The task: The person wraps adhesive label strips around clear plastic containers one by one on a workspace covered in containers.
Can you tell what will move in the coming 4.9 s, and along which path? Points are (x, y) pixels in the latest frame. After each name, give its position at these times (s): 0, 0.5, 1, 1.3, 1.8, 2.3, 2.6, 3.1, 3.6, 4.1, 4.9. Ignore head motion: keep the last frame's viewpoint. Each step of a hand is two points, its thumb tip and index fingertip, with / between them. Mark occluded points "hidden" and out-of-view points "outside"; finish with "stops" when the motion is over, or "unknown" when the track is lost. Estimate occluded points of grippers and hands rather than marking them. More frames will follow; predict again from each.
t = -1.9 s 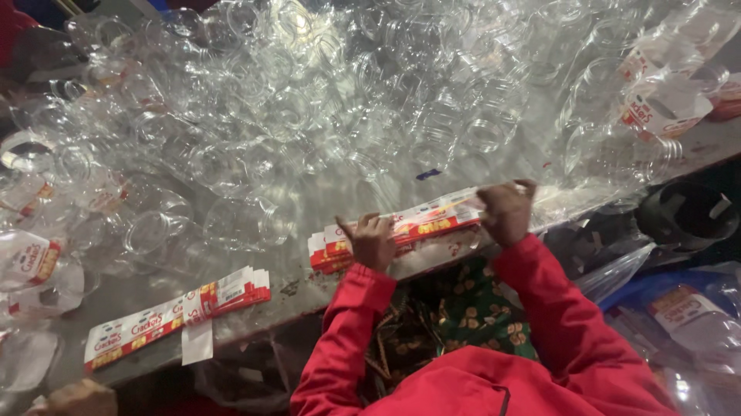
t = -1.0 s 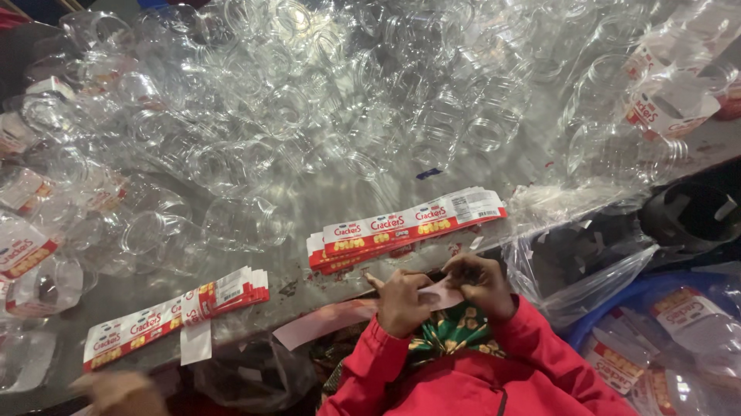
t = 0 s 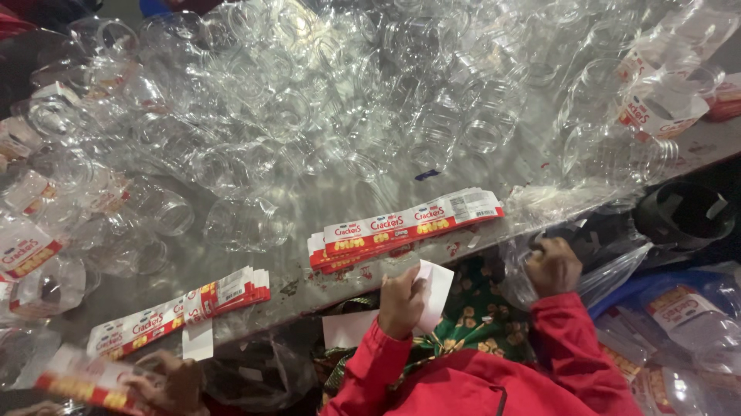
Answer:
red and white Crackers label strip: (399, 310) (402, 310) (385, 303) (379, 318) (376, 322) (386, 335) (364, 313) (463, 298) (489, 287) (483, 271) (430, 244)
clear plastic jar: hidden hidden hidden hidden hidden hidden hidden hidden (387, 137) (443, 204) (414, 239)
left hand: (423, 281)/(424, 266) (422, 274)/(426, 266) (318, 272)/(314, 265) (421, 303)/(419, 305) (450, 303)/(440, 306) (440, 318)/(454, 290) (425, 289)/(439, 281) (416, 172)/(419, 154) (387, 168)/(346, 131) (429, 280)/(413, 239) (387, 229)/(387, 242)
right hand: (544, 249)/(534, 242) (509, 259)/(508, 242) (462, 309)/(453, 291) (457, 300)/(453, 290) (452, 301)/(451, 288) (477, 282)/(467, 271) (552, 267)/(544, 260) (491, 281)/(480, 268) (506, 289)/(494, 274) (494, 256)/(480, 243) (444, 239)/(438, 210)

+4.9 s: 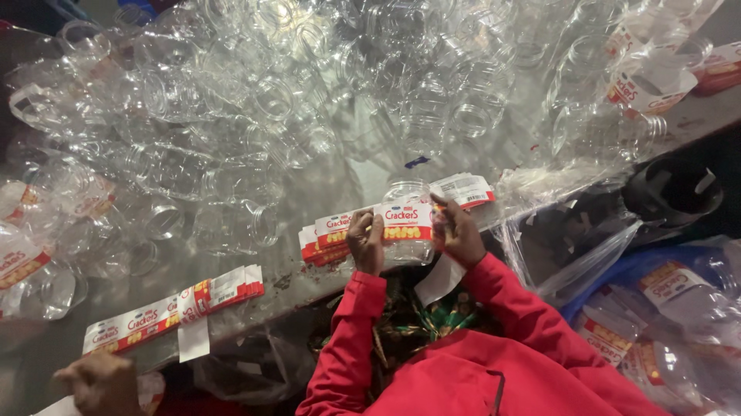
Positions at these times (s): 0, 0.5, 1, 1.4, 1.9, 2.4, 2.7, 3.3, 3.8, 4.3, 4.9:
red and white Crackers label strip: (423, 229) (408, 214) (429, 205) (445, 218) (430, 251) (140, 143) stops
clear plastic jar: (406, 224) (410, 231) (424, 208) (437, 220) (425, 249) (145, 152) stops
red and white Crackers label strip: hidden hidden hidden hidden hidden hidden (399, 212) (401, 210) (442, 189) (402, 285) (380, 313)
left hand: (380, 217)/(381, 230) (371, 221)/(386, 208) (412, 239)/(393, 237) (431, 247)/(410, 254) (422, 261)/(401, 269) (232, 235)/(222, 214) (390, 230)/(383, 208) (382, 222)/(383, 223) (382, 227)/(379, 218) (421, 283)/(417, 282) (434, 285)/(437, 282)
right hand: (438, 225)/(431, 195) (421, 263)/(419, 217) (434, 245)/(456, 187) (460, 230)/(470, 230) (445, 233)/(451, 218) (431, 242)/(428, 230) (421, 232)/(416, 192) (430, 221)/(416, 202) (489, 164)/(489, 167) (461, 277)/(445, 259) (444, 287)/(436, 271)

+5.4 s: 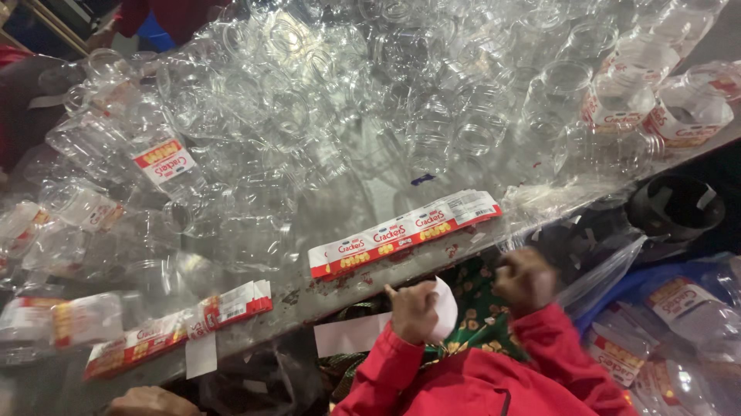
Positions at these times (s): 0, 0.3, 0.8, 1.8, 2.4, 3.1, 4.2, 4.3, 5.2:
red and white Crackers label strip: (394, 326) (390, 312) (398, 291) (436, 316) (439, 319) (438, 320) (439, 318) (440, 322) (448, 309)
left hand: (432, 296)/(437, 300) (402, 272)/(404, 261) (306, 296)/(295, 279) (472, 316)/(472, 312) (472, 307)/(464, 311) (476, 323)/(468, 310) (455, 304)/(457, 306) (464, 307)/(464, 307) (453, 303)/(471, 296)
right hand: (508, 270)/(503, 264) (536, 271)/(533, 253) (485, 299)/(479, 291) (472, 300)/(473, 287) (461, 318)/(461, 287) (477, 299)/(472, 283) (487, 289)/(486, 265) (472, 305)/(464, 284) (555, 277)/(543, 266)

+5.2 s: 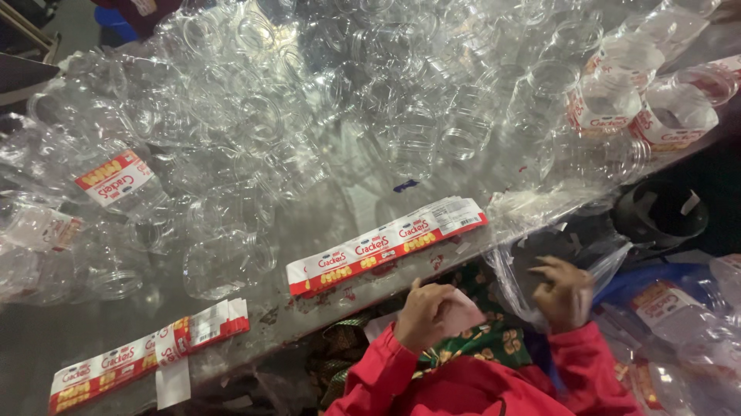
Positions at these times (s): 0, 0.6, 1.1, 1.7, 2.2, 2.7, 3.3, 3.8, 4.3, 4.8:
red and white Crackers label strip: (438, 318) (526, 315) (535, 321) (421, 271) (411, 248) (409, 239) (427, 238) (425, 254) (46, 169) hidden
clear plastic jar: (412, 140) (412, 136) (393, 151) (403, 244) (399, 240) (414, 253) (416, 243) (418, 256) (47, 175) hidden
left hand: (442, 311)/(461, 303) (447, 160)/(429, 131) (401, 162)/(365, 128) (378, 233)/(381, 235) (369, 223)/(373, 228) (377, 238)/(382, 225) (410, 270)/(394, 274) (422, 276)/(403, 281) (181, 282)/(142, 265) (389, 258)/(374, 230)
right hand: (544, 279)/(531, 268) (592, 252)/(560, 267) (593, 315)/(562, 292) (426, 253)/(424, 240) (430, 235)/(425, 209) (401, 254)/(397, 227) (433, 265)/(462, 227) (441, 249)/(452, 243) (435, 262)/(432, 247) (408, 250)/(402, 216)

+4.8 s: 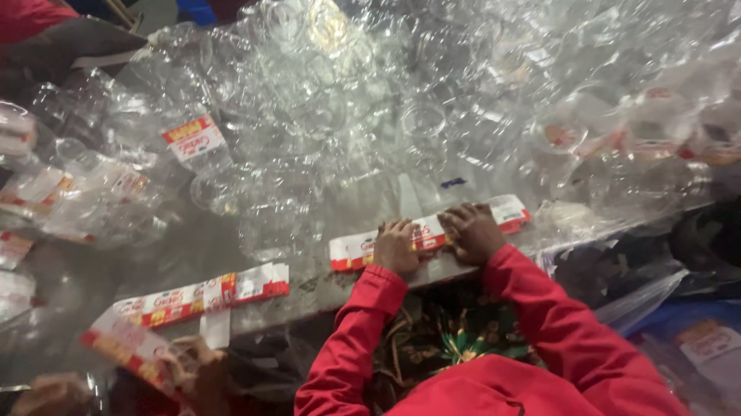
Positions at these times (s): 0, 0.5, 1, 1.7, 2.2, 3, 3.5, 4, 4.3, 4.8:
red and white Crackers label strip: (434, 231) (434, 231) (432, 229) (415, 230) (382, 292) (417, 338) (408, 335) (401, 328) (410, 336) (413, 335)
left hand: (425, 251)/(414, 222) (415, 246)/(417, 238) (411, 232)/(412, 229) (356, 218)/(366, 222) (427, 289)/(422, 286) (460, 313)/(465, 304) (470, 318)/(464, 316) (469, 321)/(459, 318) (464, 319)/(464, 319) (467, 327)/(467, 321)
right hand: (444, 246)/(442, 213) (448, 243)/(439, 221) (450, 238)/(439, 224) (443, 232)/(443, 222) (456, 287)/(447, 277) (499, 285)/(489, 273) (479, 319)/(466, 296) (475, 329)/(467, 291) (475, 332)/(468, 296) (475, 324)/(470, 297)

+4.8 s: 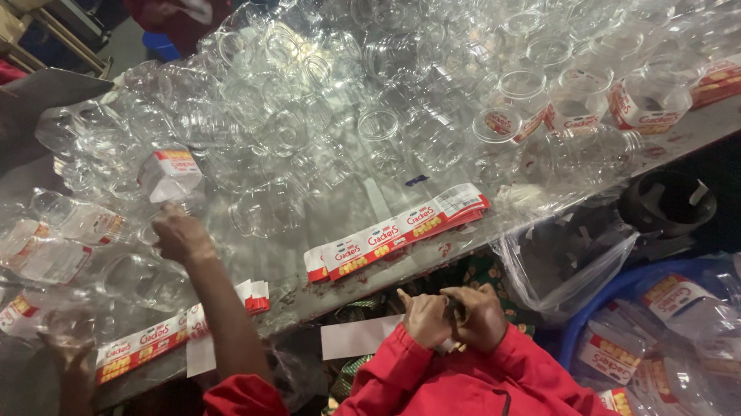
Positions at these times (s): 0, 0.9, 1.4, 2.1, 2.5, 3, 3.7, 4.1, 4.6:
red and white Crackers label strip: (391, 334) (385, 284) (418, 313) (404, 319) (410, 315) (449, 296) (495, 289) (439, 251) (411, 241)
clear plastic jar: hidden hidden (326, 170) (326, 170) (326, 170) (326, 170) (327, 178) (371, 226) (383, 231)
left hand: (447, 319)/(447, 313) (246, 206)/(253, 194) (212, 237)/(210, 235) (452, 313)/(446, 320) (448, 311)/(454, 293) (442, 255)/(446, 246) (361, 193)/(326, 170) (411, 259)/(388, 230) (367, 233)/(370, 235)
right hand: (452, 315)/(443, 290) (475, 310)/(463, 298) (481, 308)/(472, 295) (453, 320)/(443, 299) (536, 269)/(527, 256) (466, 290)/(456, 280) (522, 248)/(512, 241) (435, 227)/(426, 222) (413, 230)/(403, 204)

